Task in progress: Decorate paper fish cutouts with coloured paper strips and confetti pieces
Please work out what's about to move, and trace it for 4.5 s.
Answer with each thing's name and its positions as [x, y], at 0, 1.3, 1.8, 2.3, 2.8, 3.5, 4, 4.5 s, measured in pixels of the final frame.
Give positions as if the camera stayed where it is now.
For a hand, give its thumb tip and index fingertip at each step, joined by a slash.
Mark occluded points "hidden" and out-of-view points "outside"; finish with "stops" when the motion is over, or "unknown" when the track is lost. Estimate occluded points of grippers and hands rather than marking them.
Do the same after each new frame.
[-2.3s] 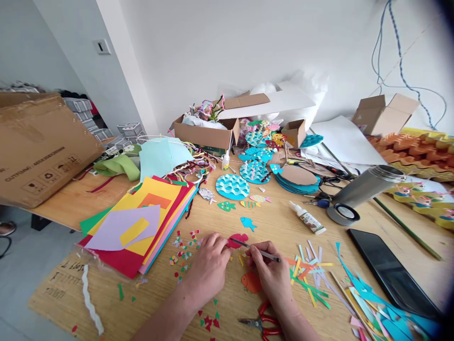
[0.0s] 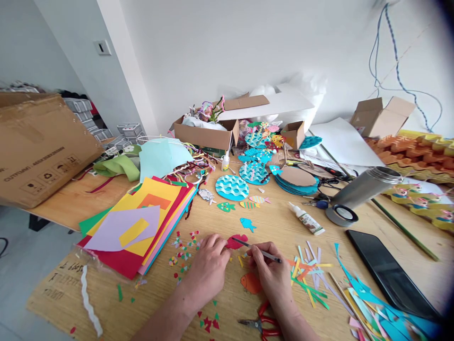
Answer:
black ballpoint pen: [258, 249] [260, 249] [261, 249] [261, 249] [263, 249] [268, 250] [274, 248] [267, 242]
right hand: [252, 244]/[253, 251] [255, 243]/[256, 251] [256, 243]/[257, 251] [256, 243]/[257, 251] [257, 242]/[258, 251] [264, 243]/[263, 252] [271, 244]/[270, 242] [261, 239]/[259, 239]

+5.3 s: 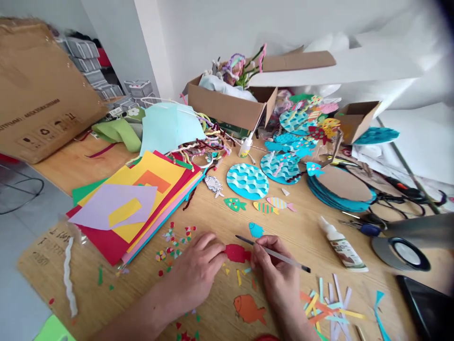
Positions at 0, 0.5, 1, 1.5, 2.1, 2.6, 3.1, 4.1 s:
black ballpoint pen: [272, 253] [270, 247] [265, 246] stops
right hand: [255, 245]/[256, 245] [253, 244]/[253, 246] [250, 243]/[249, 249] [247, 244]/[246, 249] [248, 244]/[247, 249] stops

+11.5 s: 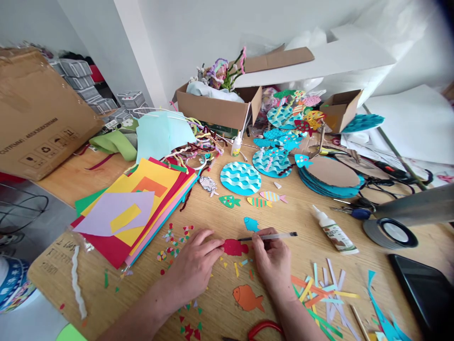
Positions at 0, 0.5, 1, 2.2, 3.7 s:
black ballpoint pen: [267, 237] [266, 237] [271, 238] [257, 240] [259, 239]
right hand: [254, 234]/[255, 242] [253, 234]/[255, 242] [256, 234]/[256, 241] [242, 240]/[244, 248] [244, 240]/[247, 248]

